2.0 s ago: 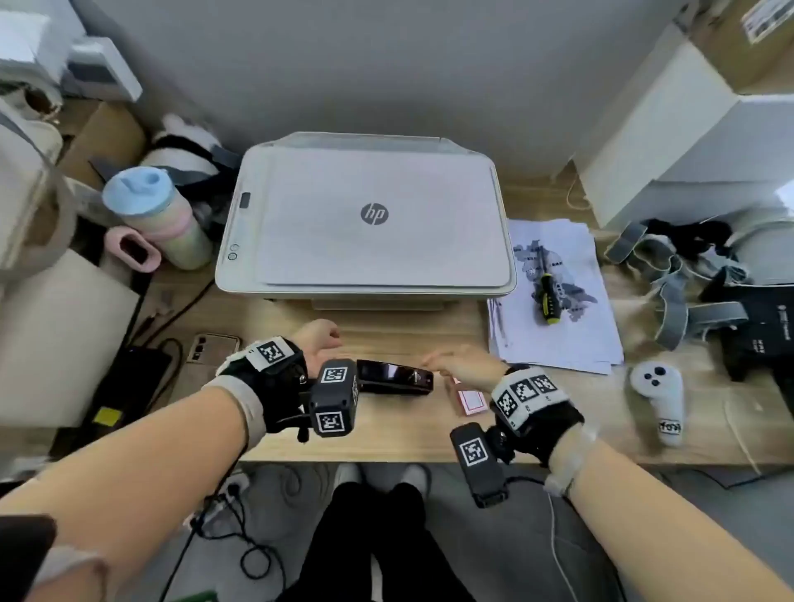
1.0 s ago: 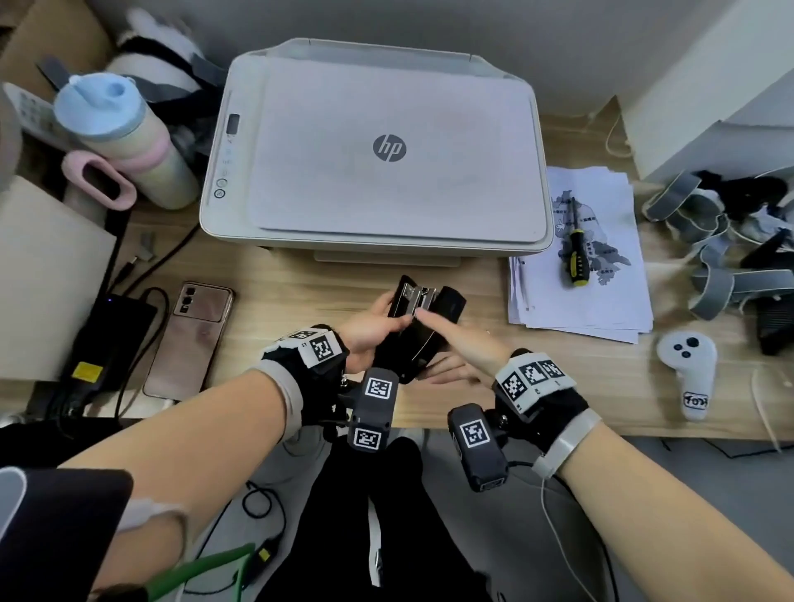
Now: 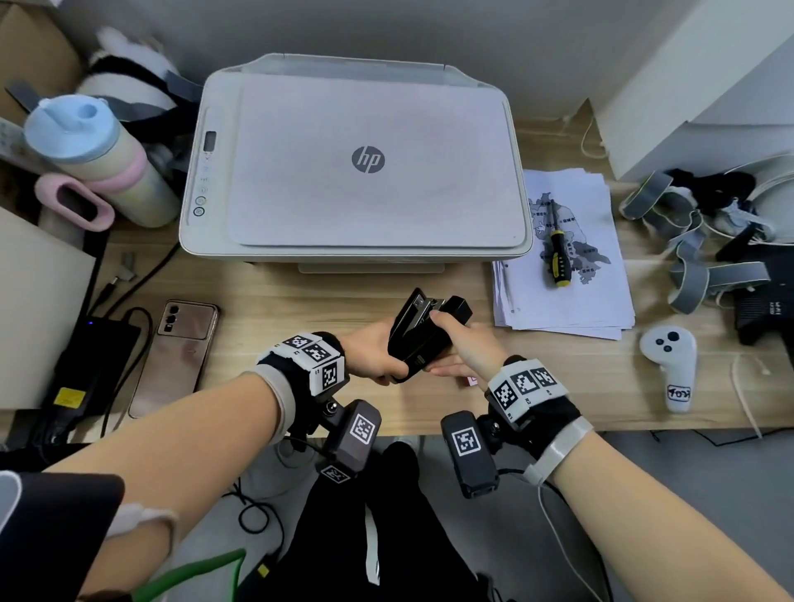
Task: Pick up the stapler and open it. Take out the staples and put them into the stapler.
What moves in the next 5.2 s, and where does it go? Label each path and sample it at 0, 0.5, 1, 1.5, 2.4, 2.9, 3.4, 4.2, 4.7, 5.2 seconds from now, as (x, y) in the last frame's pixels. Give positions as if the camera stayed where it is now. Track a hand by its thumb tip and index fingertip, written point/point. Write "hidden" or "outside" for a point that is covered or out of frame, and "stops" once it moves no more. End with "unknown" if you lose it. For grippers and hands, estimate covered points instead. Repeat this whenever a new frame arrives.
black stapler: (426, 331) (427, 330) (424, 329) (421, 361) (385, 346) (377, 346) (372, 344) (371, 328) stops
red and white staple box: (470, 380) (470, 380) (470, 380) (470, 380) (470, 380) (470, 380) (470, 380) (470, 380) (470, 380) (476, 355)
left hand: (401, 373)/(417, 342) (410, 356)/(409, 324) (407, 352)/(411, 333) (397, 318)/(385, 306) (407, 339)/(400, 309) (375, 312)/(386, 328) (372, 325)/(382, 343) (368, 350)/(382, 329) (408, 303)/(402, 282) (454, 345)/(457, 354)
right hand: (428, 313)/(433, 332) (440, 311)/(435, 327) (439, 312)/(433, 329) (417, 342)/(428, 359) (448, 289)/(415, 292) (459, 300)/(459, 302) (453, 285)/(458, 292) (377, 313)/(383, 333) (476, 333)/(479, 339) (463, 345)/(472, 344)

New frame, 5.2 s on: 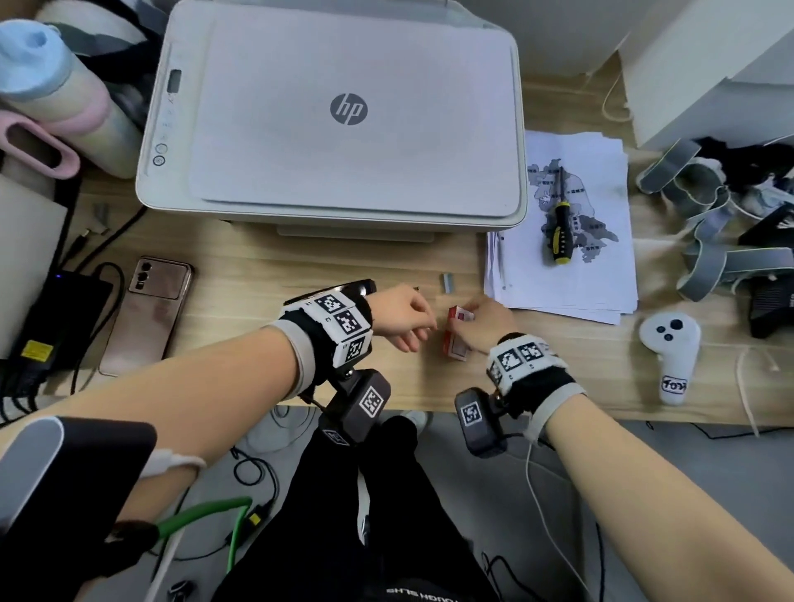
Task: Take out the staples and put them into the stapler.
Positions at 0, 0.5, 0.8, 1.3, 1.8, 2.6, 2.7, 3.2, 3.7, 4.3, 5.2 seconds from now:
red and white staple box: (458, 331) (439, 308) (439, 305) (433, 309) (430, 315) (428, 315) (428, 317) (430, 321) (429, 317) (432, 318) (434, 308)
left hand: (433, 320)/(436, 330) (441, 337)/(434, 313) (448, 332)/(455, 294) (442, 339)/(446, 311) (436, 344)/(444, 316) (441, 342)/(441, 313) (439, 345)/(440, 314) (438, 346)/(442, 316) (434, 341)/(441, 315) (436, 341)/(443, 313) (446, 329)/(444, 299)
right hand: (446, 321)/(456, 320) (451, 293)/(446, 311) (462, 293)/(450, 299) (461, 311)/(479, 311) (447, 313)/(450, 322) (441, 314)/(443, 322) (441, 318)/(443, 325) (446, 320)/(443, 322) (441, 320)/(439, 323) (447, 311)/(450, 315) (456, 309)/(454, 309)

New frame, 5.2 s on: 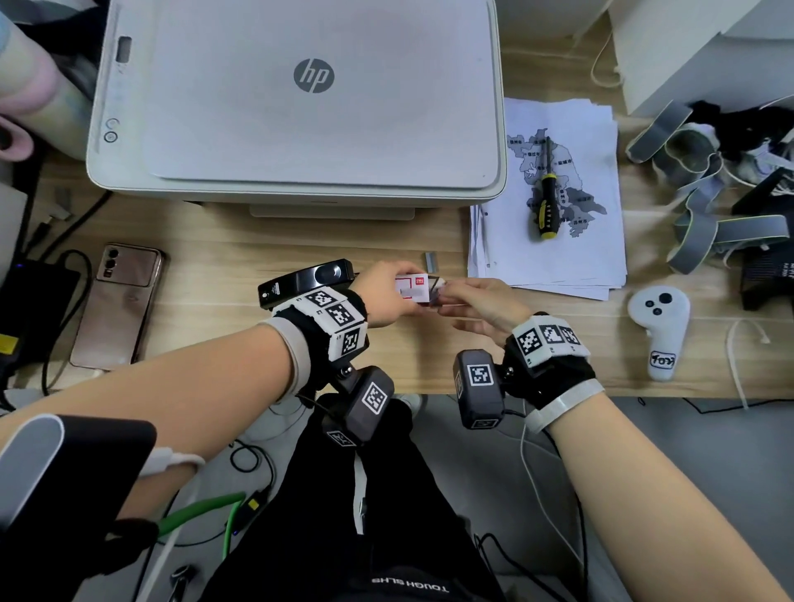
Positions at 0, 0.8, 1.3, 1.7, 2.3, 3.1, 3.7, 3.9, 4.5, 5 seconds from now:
black stapler: (306, 283) (306, 283) (306, 283) (306, 283) (306, 283) (315, 287) (318, 282) stops
red and white staple box: (414, 288) (438, 314) (441, 311) (431, 333) stops
long strip of staples: hidden hidden (490, 289) (458, 273) (404, 246) (379, 275) (369, 278) hidden hidden hidden
left hand: (427, 310)/(425, 279) (448, 333)/(439, 306) (448, 322)/(427, 295) (470, 274)/(457, 271) (394, 231)/(393, 230) (353, 260)/(342, 253) (310, 305)/(326, 268) (311, 304)/(324, 261) (316, 301)/(323, 257) (317, 301)/(325, 262)
right hand: (437, 288)/(435, 288) (469, 284)/(478, 285) (485, 291)/(489, 290) (447, 293)/(453, 284) (407, 262)/(413, 253) (382, 278)/(379, 273) (378, 290)/(373, 278) (374, 294)/(362, 279) (371, 304)/(360, 305) (398, 275)/(387, 272)

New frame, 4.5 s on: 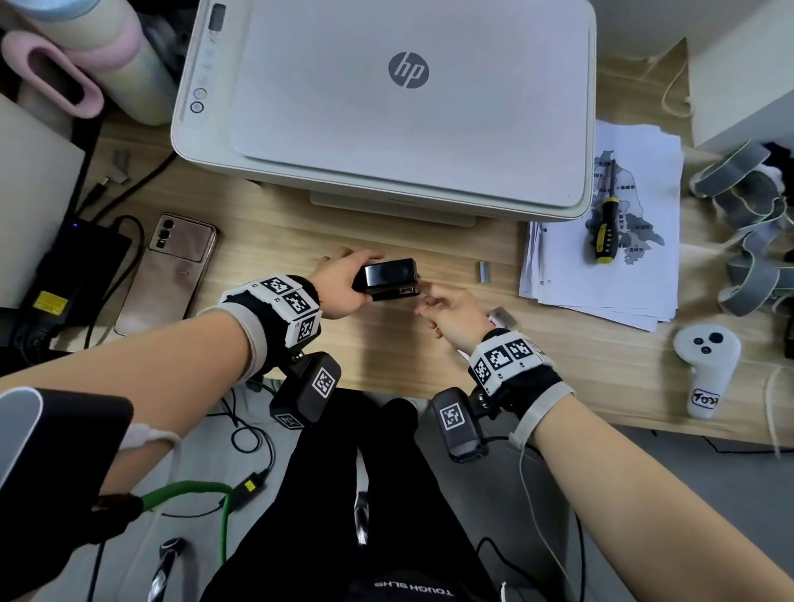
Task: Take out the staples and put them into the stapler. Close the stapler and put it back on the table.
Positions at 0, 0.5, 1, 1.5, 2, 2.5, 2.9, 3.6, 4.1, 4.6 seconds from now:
black stapler: (383, 278) (383, 277) (386, 286) (377, 283) (368, 281) stops
red and white staple box: (478, 341) (478, 341) (478, 341) (478, 341) (488, 318) (481, 304) (486, 301) (489, 301) (486, 301) (473, 293)
left hand: (368, 298)/(378, 253) (373, 299)/(382, 260) (366, 292)/(393, 280) (453, 314)/(459, 269) (489, 350)/(480, 296) (499, 317)/(494, 287) (500, 322)/(490, 282) (501, 322)/(487, 293) (490, 320)/(484, 295) (491, 310)/(473, 285)
right hand: (424, 307)/(411, 307) (454, 282)/(441, 277) (473, 288)/(464, 293) (498, 311)/(508, 317) (511, 312)/(514, 310) (505, 292)/(511, 284) (499, 278)/(500, 280) (511, 282)/(502, 279) (508, 293)/(498, 288) (484, 302)/(483, 283)

